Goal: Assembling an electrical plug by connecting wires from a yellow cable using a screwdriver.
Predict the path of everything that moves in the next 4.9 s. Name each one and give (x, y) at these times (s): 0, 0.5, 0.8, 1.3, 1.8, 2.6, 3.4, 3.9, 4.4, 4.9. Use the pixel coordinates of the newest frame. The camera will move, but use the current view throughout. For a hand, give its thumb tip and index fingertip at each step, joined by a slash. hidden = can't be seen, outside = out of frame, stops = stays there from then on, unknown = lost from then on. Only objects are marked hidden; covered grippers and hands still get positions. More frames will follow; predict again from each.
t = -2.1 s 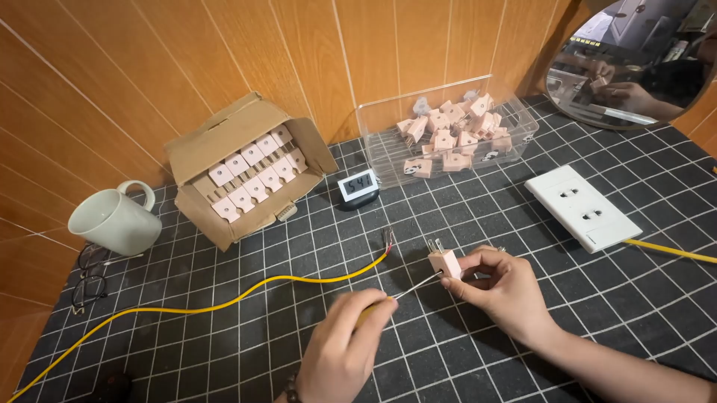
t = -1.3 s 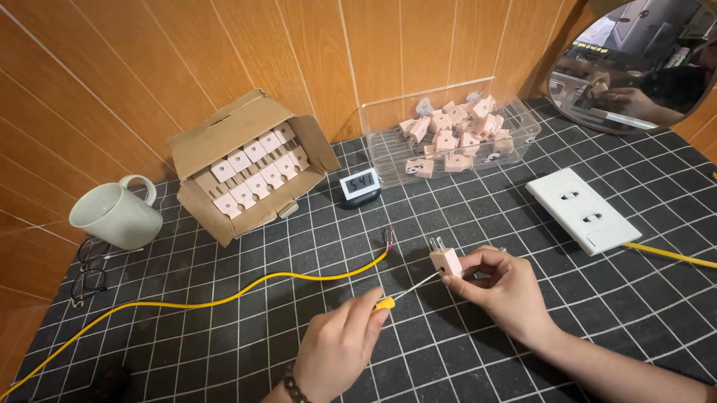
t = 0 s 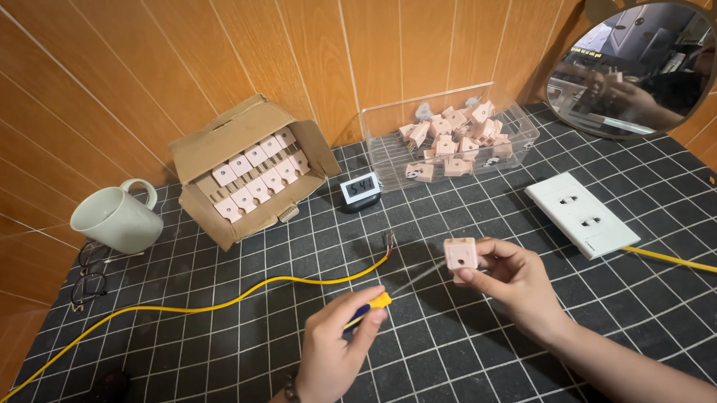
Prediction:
yellow and blue screwdriver: (388, 298) (395, 312) (397, 314) (401, 313) (396, 314) (402, 316) (400, 299) (403, 311) (410, 320) (397, 317)
pink two-pin plug: (460, 256) (464, 259) (461, 260) (457, 264) (453, 269) (441, 283) (468, 246) (463, 255) (460, 259) (447, 271)
left hand: (380, 314)/(381, 289) (382, 322)/(390, 308) (391, 327)/(390, 308) (398, 327)/(399, 307) (395, 322)/(394, 305) (385, 331)/(399, 308) (389, 316)/(401, 294) (389, 328)/(401, 305) (405, 337)/(401, 308) (390, 317)/(405, 334)
right hand: (461, 276)/(460, 261) (461, 281)/(463, 264) (458, 284)/(465, 269) (455, 286)/(461, 275) (453, 293)/(460, 281) (440, 304)/(445, 292) (466, 269)/(450, 244) (458, 275)/(445, 262) (458, 280)/(460, 251) (455, 300)/(454, 260)

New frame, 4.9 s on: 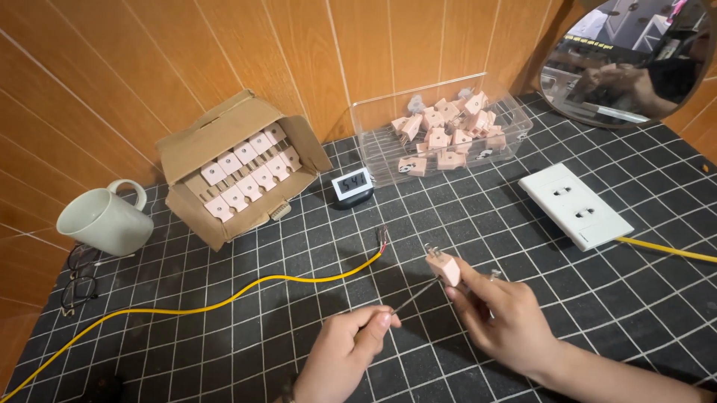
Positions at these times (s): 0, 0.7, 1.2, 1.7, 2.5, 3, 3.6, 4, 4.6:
yellow and blue screwdriver: (393, 315) (392, 314) (383, 302) (382, 294) stops
left hand: (386, 315)/(402, 331) (400, 320)/(387, 307) (378, 305)/(374, 308) (372, 303)/(387, 286) (365, 304)/(382, 296) (362, 302)/(375, 287) (369, 308)/(372, 284) (363, 306)/(367, 279) (372, 308)/(374, 291)
right hand: (452, 296)/(450, 256) (447, 292)/(435, 266) (445, 284)/(442, 253) (448, 281)/(452, 249) (449, 283)/(448, 257) (446, 281)/(443, 260) stops

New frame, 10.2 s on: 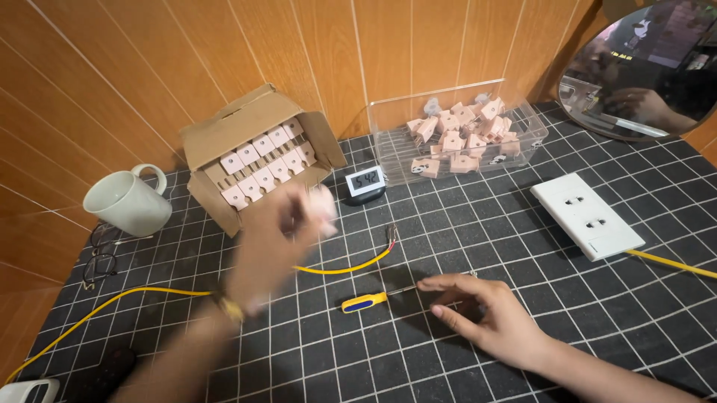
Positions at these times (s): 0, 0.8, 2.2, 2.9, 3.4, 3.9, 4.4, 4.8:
yellow and blue screwdriver: (384, 297) (384, 297) (384, 297) (384, 297) (384, 297) (384, 297) (377, 276) (374, 265)
pink two-pin plug: (322, 207) hidden (218, 172) stops
pink two-pin plug: (425, 167) (425, 167) (425, 167) (425, 167) (435, 163) (462, 259) (471, 261) (476, 260)
left hand: (333, 220)/(327, 208) (230, 188)/(231, 186) (291, 194)/(290, 193) (465, 140)/(438, 181) (465, 141)/(440, 149) (477, 283)/(464, 267) (384, 317)/(406, 287) (361, 260)/(369, 251)
right hand: (434, 312)/(421, 282) (434, 328)/(423, 320) (432, 342)/(423, 334) (437, 338)/(430, 331) (438, 339)/(430, 332) (490, 243)/(448, 240) (490, 237)/(466, 226) (480, 239)/(467, 254)

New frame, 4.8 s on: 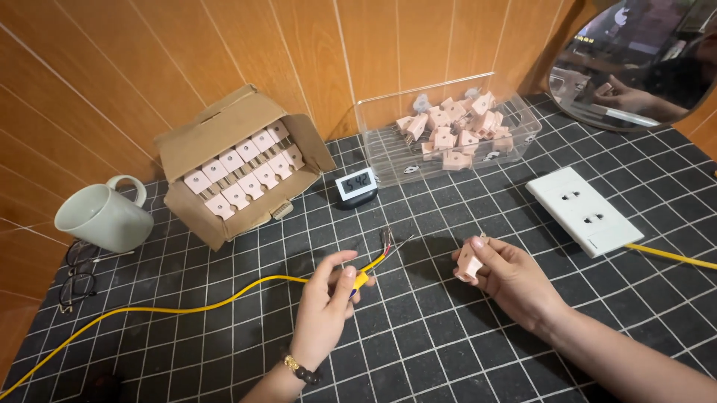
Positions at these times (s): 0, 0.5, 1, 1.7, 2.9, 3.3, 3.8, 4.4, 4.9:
yellow and blue screwdriver: (365, 275) (391, 292) (377, 286) (381, 293) (386, 305) (392, 296) (392, 311) (392, 322) (388, 302)
pink two-pin plug: (469, 261) (469, 256) (455, 256) (455, 253) (455, 261) (458, 252) (457, 266) (459, 271) (453, 259)
left hand: (352, 269)/(360, 258) (385, 308)/(389, 285) (373, 301)/(373, 280) (376, 304)/(379, 288) (383, 315)/(386, 298) (392, 317)/(396, 289) (396, 320)/(390, 297) (398, 328)/(389, 307) (387, 315)/(394, 285)
right hand: (473, 240)/(460, 255) (482, 238)/(449, 236) (468, 265)/(443, 229) (476, 244)/(439, 234) (462, 281)/(447, 243) (465, 249)/(439, 242) (471, 258)/(435, 259) (472, 278)/(438, 264) (455, 278)/(438, 248)

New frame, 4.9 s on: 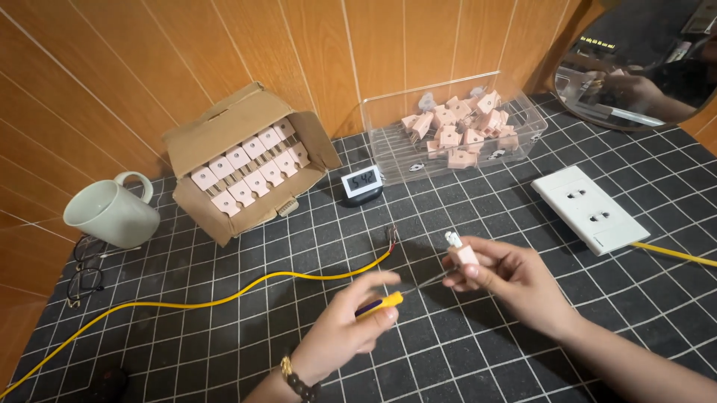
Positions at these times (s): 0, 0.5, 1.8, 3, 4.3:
left hand: (396, 311)/(402, 282) (376, 291)/(398, 302) (367, 289)/(385, 288) (386, 297)/(389, 280) (386, 308)/(394, 297)
right hand: (464, 275)/(448, 245) (467, 280)/(454, 241) (458, 274)/(444, 250) (460, 267)/(445, 255) (476, 251)/(443, 244)

